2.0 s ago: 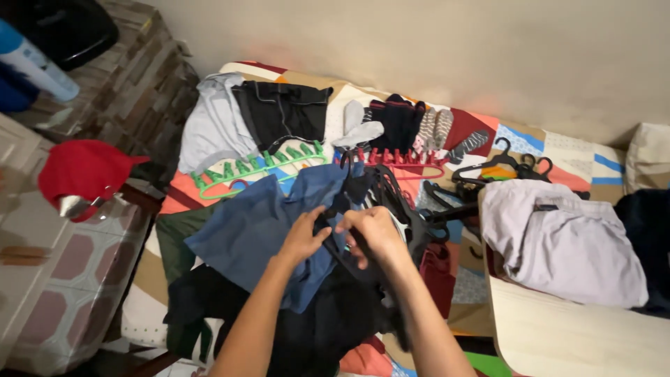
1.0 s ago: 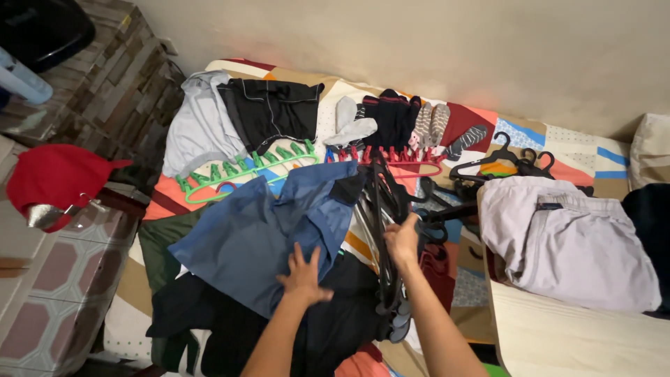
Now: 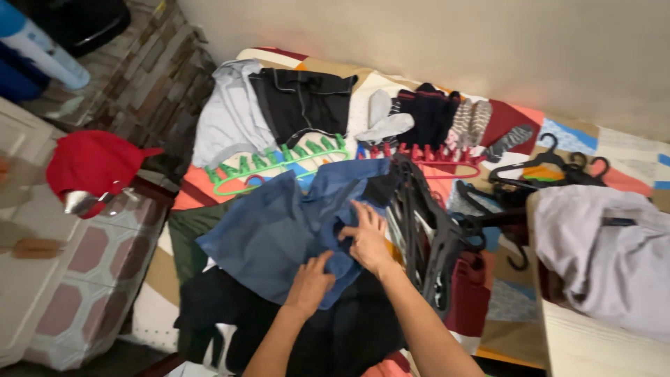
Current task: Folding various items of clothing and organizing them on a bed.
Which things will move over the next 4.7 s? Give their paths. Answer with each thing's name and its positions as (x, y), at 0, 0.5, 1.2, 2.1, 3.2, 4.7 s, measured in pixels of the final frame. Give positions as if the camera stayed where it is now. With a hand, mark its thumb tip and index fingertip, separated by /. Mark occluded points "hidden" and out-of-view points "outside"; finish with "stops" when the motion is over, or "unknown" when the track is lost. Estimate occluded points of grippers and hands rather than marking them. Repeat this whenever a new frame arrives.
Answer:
blue shorts: (291, 228) (292, 228) (317, 206) (352, 217) (352, 232) (339, 208)
left hand: (325, 282)/(329, 276) (301, 310)/(294, 299) (306, 196)/(287, 203) (340, 225)/(293, 175) (321, 222)/(309, 188) (329, 217)/(350, 225)
right hand: (356, 239)/(343, 232) (375, 227)/(376, 199) (369, 180)/(382, 183) (379, 216)/(380, 175) (405, 227)/(403, 188) (360, 247)/(340, 221)

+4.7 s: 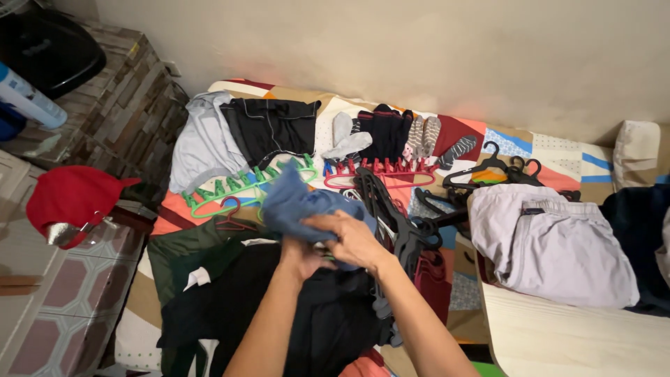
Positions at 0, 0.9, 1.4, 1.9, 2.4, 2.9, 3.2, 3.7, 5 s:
blue shorts: (309, 209) (315, 216) (328, 208) (335, 214) (380, 219) (473, 235) (521, 237) (508, 234) (503, 232)
left hand: (302, 220)/(323, 226) (312, 207)/(334, 186) (302, 196)/(332, 174) (307, 199)/(342, 179) (317, 198)/(353, 183) (460, 239)/(451, 199) (517, 240)/(508, 201) (527, 220)/(517, 191) (517, 215)/(500, 202)
right hand: (327, 239)/(308, 218) (376, 250)/(372, 207) (396, 227)/(398, 205) (411, 220)/(407, 226) (443, 233)/(439, 206) (541, 240)/(551, 206) (609, 242)/(623, 211) (589, 228)/(615, 211) (599, 235)/(603, 242)

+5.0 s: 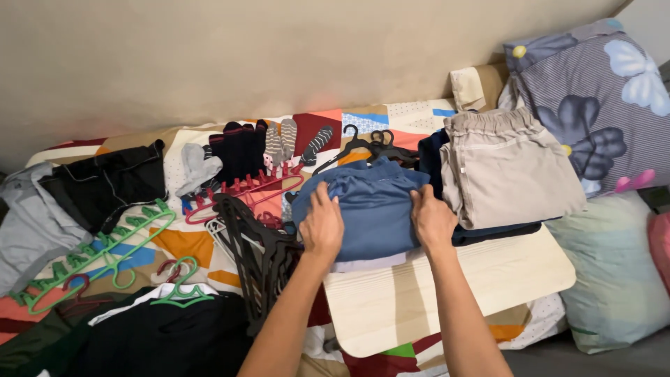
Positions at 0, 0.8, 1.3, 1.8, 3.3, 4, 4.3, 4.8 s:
blue shorts: (368, 209) (364, 210) (365, 207) (386, 192) stops
left hand: (336, 200)/(323, 192) (366, 214)/(358, 185) (363, 220)/(356, 191) (308, 226)/(308, 206) (117, 313)/(114, 299) (141, 315)/(131, 301) (137, 308)/(130, 297) (141, 305)/(136, 294)
right hand: (413, 192)/(421, 196) (374, 203)/(379, 178) (375, 202)/(381, 177) (336, 201)/(333, 180) (137, 290)/(125, 283) (145, 290)/(133, 276) (150, 296)/(132, 278) (150, 283)/(142, 274)

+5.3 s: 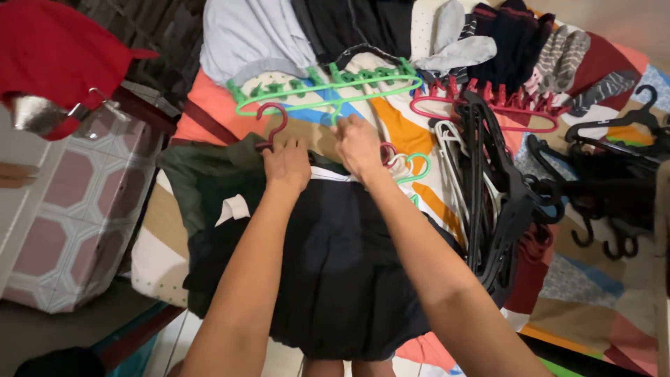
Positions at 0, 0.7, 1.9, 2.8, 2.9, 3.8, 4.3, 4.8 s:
green clip hanger: (327, 91) (363, 100) (483, 93) (414, 124) (416, 126) (423, 109) (430, 115) (461, 79)
light gray boxer shorts: (254, 37) (248, 65) (358, 156) (350, 196) (353, 197) (359, 205) (359, 209) (351, 210)
black boxer shorts with white stitching: (353, 26) (397, 63) (459, 150) (436, 157) (431, 159) (491, 173) (489, 170) (511, 165)
left hand: (301, 161)/(301, 151) (346, 146)/(332, 96) (345, 107)/(320, 78) (283, 81)/(266, 63) (280, 108)/(249, 93) (366, 95)/(359, 98) (380, 98)/(369, 99) (421, 133)/(400, 58)
right hand: (332, 132)/(338, 134) (369, 114)/(386, 120) (574, 23)/(583, 46) (491, 86)/(495, 77) (513, 76)/(514, 56) (431, 145)/(426, 95) (427, 144)/(432, 125) (458, 111)/(463, 92)

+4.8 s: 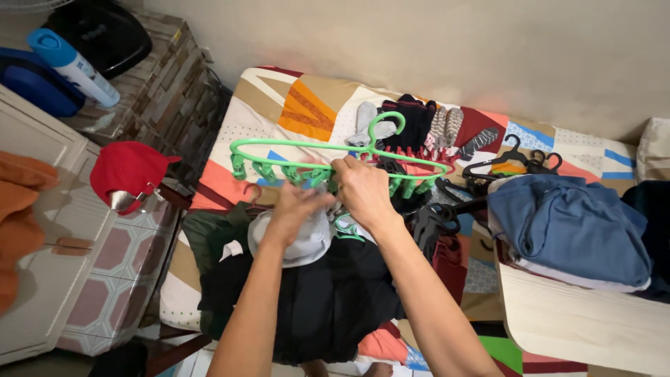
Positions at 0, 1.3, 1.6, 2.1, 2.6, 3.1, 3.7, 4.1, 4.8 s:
green clip hanger: (340, 164) (312, 171) (303, 161) (309, 165) (316, 170) (324, 172) (326, 166) (326, 166) (335, 158)
light gray boxer shorts: (298, 232) (316, 254) stops
black boxer shorts with white stitching: (400, 199) (390, 215) (351, 218) (367, 249) (369, 245) (367, 234) (361, 230) stops
left hand: (321, 192)/(308, 162) (325, 191)/(321, 178) (311, 179)/(303, 175) (312, 182)/(308, 170) (315, 188)/(308, 172) (329, 205)/(321, 174) (345, 219)/(344, 205) (338, 212)/(340, 197) (335, 234)/(341, 225)
right hand: (339, 179)/(338, 171) (325, 195)/(326, 178) (345, 207)/(348, 171) (317, 211)/(319, 186) (318, 211)/(322, 196) (324, 198)/(333, 186) (323, 192)/(334, 178) (321, 191)/(332, 181) (325, 179)/(337, 172)

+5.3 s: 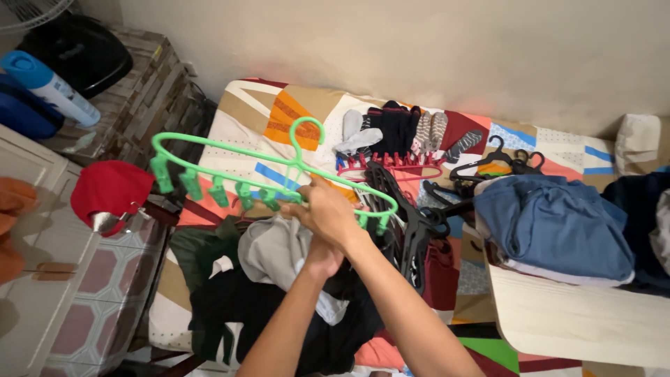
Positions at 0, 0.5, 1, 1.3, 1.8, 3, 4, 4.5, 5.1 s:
green clip hanger: (276, 180) (248, 171) (270, 187) (257, 184) (274, 157) (404, 207) (412, 218) stops
black boxer shorts with white stitching: (361, 246) (336, 252) (337, 258) (342, 261) (350, 265) (362, 249) (363, 187) (326, 197) (333, 215)
left hand: (335, 213)/(350, 204) (322, 192)/(322, 186) (324, 205)/(318, 197) (325, 202)/(317, 193) (334, 208)/(328, 199) (352, 207)/(352, 200) (341, 178)/(339, 173) (292, 177)/(291, 165) (308, 191)/(306, 183)
right hand: (283, 213)/(298, 200) (344, 209)/(360, 174) (338, 216)/(344, 182) (342, 208)/(345, 183) (342, 183)/(340, 180) (423, 235)/(421, 235) (360, 218)/(362, 213) (350, 222)/(337, 208) (341, 186)/(341, 178)

